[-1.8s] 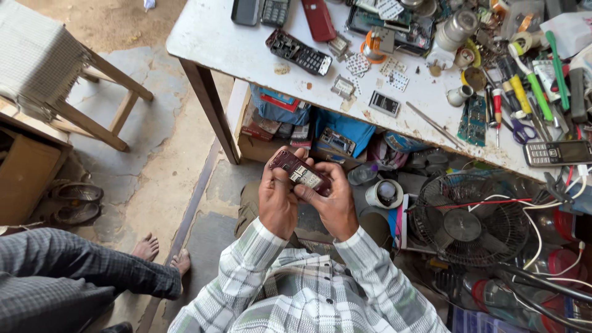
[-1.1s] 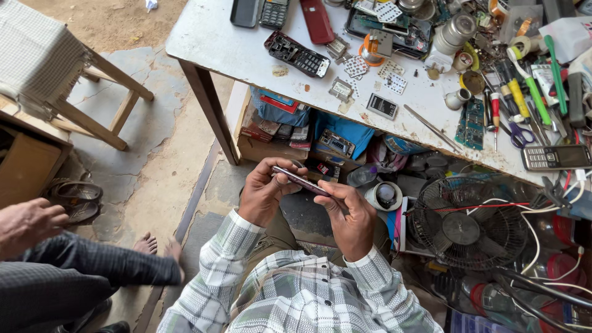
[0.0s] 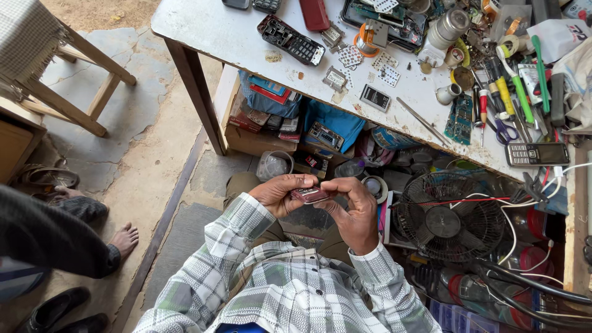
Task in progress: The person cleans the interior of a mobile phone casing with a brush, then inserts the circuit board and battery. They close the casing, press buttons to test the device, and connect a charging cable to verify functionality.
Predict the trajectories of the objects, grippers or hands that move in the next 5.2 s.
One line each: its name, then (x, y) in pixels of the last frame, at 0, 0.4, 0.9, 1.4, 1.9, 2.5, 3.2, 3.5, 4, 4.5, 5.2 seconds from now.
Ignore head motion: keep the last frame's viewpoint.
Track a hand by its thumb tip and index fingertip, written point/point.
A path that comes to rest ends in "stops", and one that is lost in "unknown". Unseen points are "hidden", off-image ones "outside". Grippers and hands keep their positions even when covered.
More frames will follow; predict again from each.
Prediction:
maroon keypad phone: (313, 194) (309, 198) (313, 187) (309, 176) (302, 178) (305, 172) (314, 188) (321, 190) (323, 190) (326, 190) (327, 188)
left hand: (306, 178)/(313, 180) (310, 181)/(315, 180) (302, 164)/(305, 163) (294, 174)/(298, 168) (296, 180)/(299, 174) (300, 180)/(295, 153) (310, 190)/(315, 179) (313, 200)/(316, 177) (311, 200)/(317, 181) (308, 193)/(312, 161) (307, 196)/(306, 161)
right hand: (317, 203)/(325, 186) (312, 207)/(320, 199) (324, 198)/(330, 190) (326, 188)/(332, 177) (313, 185)/(319, 178) (315, 186)/(320, 181) (321, 194)/(329, 186) (350, 193)/(350, 183) (347, 196)/(347, 186) (333, 200)/(338, 191) (351, 189)/(347, 178)

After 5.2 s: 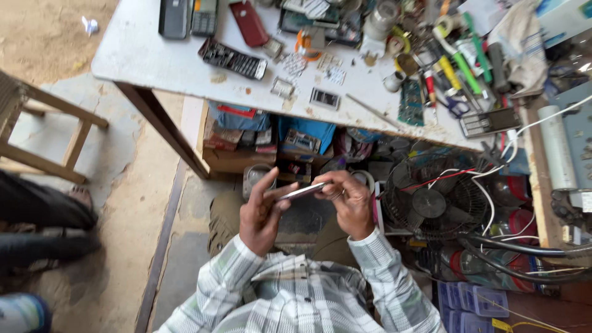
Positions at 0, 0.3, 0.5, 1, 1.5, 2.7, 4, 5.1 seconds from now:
maroon keypad phone: (303, 191) (299, 203) (291, 195) (287, 182) (290, 186) (282, 177) (285, 187) (280, 172)
phone battery: (325, 98) (325, 98) (325, 98) (338, 131) (318, 183) (285, 184) hidden hidden
left hand: (286, 203)/(276, 169) (298, 210)/(300, 186) (282, 190)/(297, 180) (266, 179)/(276, 157) (270, 182)/(276, 157) (277, 186)/(265, 156) (286, 195)/(253, 157) (280, 178)/(245, 141)
right hand: (326, 188)/(321, 178) (306, 197)/(304, 179) (310, 149)/(335, 101) (352, 137)/(352, 132) (326, 184)/(327, 172) (289, 222)/(289, 192) (299, 198)/(294, 195) (293, 181)/(287, 177)

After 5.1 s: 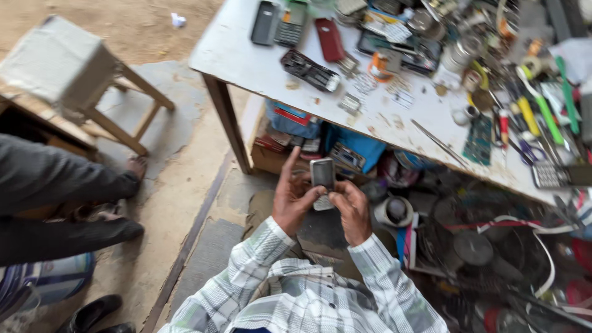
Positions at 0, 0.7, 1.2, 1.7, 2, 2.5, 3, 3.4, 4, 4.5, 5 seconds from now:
maroon keypad phone: (323, 182) (321, 184) (327, 186) (331, 189) (334, 189) (334, 190) (328, 190) (329, 197) (314, 191) (291, 202) (298, 193)
phone battery: hidden hidden hidden hidden hidden hidden hidden (333, 200) (319, 196) (295, 206) (303, 197)
left hand: (322, 189)/(296, 146) (321, 191)/(295, 150) (327, 193)/(302, 151) (330, 195)/(305, 152) (333, 196)/(309, 153) (334, 197)/(310, 153) (328, 195)/(316, 155) (320, 197)/(335, 165) (304, 188)/(316, 162) (275, 200)/(281, 161) (282, 192)/(290, 149)
right hand: (334, 194)/(328, 189) (331, 195)/(328, 194) (337, 199)/(333, 196) (339, 200)/(335, 196) (342, 201)/(338, 198) (343, 203)/(339, 199) (332, 217)/(336, 200) (322, 226)/(332, 211) (352, 170)/(362, 163) (331, 62)/(333, 61) (366, 27)/(365, 33)

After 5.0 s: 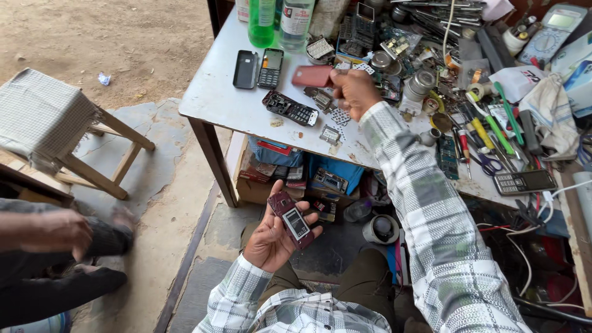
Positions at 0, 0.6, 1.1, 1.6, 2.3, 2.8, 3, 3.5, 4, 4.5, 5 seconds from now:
maroon keypad phone: (291, 220) (297, 215) (294, 208) (304, 212) (306, 215) (304, 209) (305, 211) (307, 209) (288, 207) (289, 209) (290, 213)
maroon phone back cover: (313, 76) (303, 204) (301, 205) (306, 211) (309, 210) hidden hidden hidden hidden hidden hidden
long metal tweezers: (412, 161) (412, 161) (412, 161) (412, 161) (412, 161) (412, 161) (412, 161) (412, 161) (406, 160) (429, 140) (447, 125)
left hand: (276, 221)/(279, 179) (287, 211)/(283, 170) (295, 213)/(281, 173) (297, 209)/(286, 178) (280, 197)/(292, 195) (274, 190)/(292, 171) (278, 187)/(304, 174) (283, 191)/(304, 177) (287, 211)/(289, 188) (291, 213)/(291, 191) (291, 218)/(291, 193)
right hand: (336, 66)/(335, 70) (339, 216)/(331, 217) (314, 238)/(313, 212) (319, 237)/(317, 212) (322, 236)/(321, 210) (322, 230)/(313, 221) (315, 235)/(310, 229) (317, 234)/(313, 231) (401, 187)/(415, 176) (433, 161)/(441, 157) (453, 129)/(464, 124)

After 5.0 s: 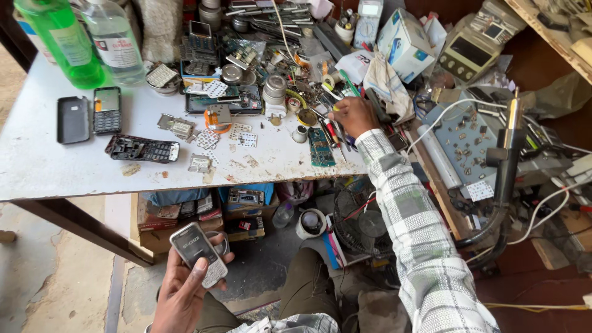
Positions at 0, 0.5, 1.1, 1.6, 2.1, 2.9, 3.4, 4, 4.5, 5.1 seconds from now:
maroon keypad phone: (199, 255) (193, 261) (190, 260) (186, 261) (186, 264) (193, 262) (196, 259) (211, 253) (204, 248) (189, 253)
small silver metal shield plate: (200, 163) (200, 163) (200, 163) (200, 163) (200, 163) (200, 163) (200, 163) (200, 163) (200, 163) (201, 127)
red and cream screwdriver: (331, 130) (339, 130) (347, 129) (335, 125) hidden hidden (337, 124) stops
left hand: (200, 260)/(194, 233) (194, 265)/(189, 238) (192, 266)/(186, 237) (188, 268)/(183, 238) (189, 269)/(182, 240) (195, 268)/(191, 240) (198, 264)/(195, 237) (214, 261)/(206, 227) (208, 254)/(197, 222) (191, 259)/(178, 227)
right hand: (329, 116)/(336, 109) (337, 112)/(344, 99) (340, 130)/(350, 124) (332, 131)/(340, 122) (328, 130)/(334, 128) (333, 120)/(332, 116) (315, 206)/(313, 203) (279, 313)/(273, 298) (216, 174)/(217, 138) (225, 131)/(216, 120)

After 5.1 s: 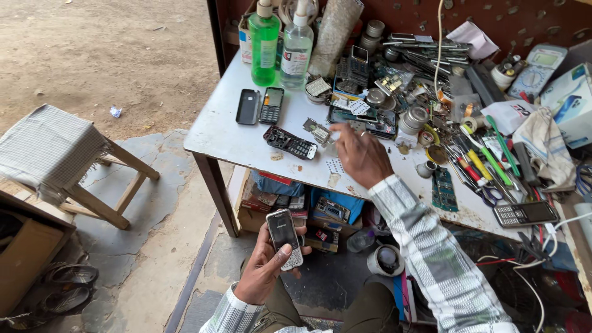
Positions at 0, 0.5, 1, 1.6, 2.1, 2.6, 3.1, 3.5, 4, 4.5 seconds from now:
maroon keypad phone: (285, 240) (279, 239) (281, 241) (275, 241) (269, 241) (298, 160) (346, 117) (329, 136) (332, 141) (340, 138)
black opened phone housing with keypad: (290, 143) (290, 143) (288, 141) (300, 128) (295, 106) stops
left hand: (287, 245)/(281, 214) (283, 244)/(276, 215) (284, 246)/(276, 215) (277, 246)/(269, 216) (271, 249)/(263, 218) (303, 170)/(297, 152) (351, 122)/(349, 116) (333, 136)/(327, 115) (335, 138)/(325, 108) (334, 139)/(329, 113)
right hand: (345, 145)/(340, 133) (301, 162)/(309, 125) (299, 154)/(307, 119) (307, 142)/(325, 112) (292, 119)/(315, 95) unknown

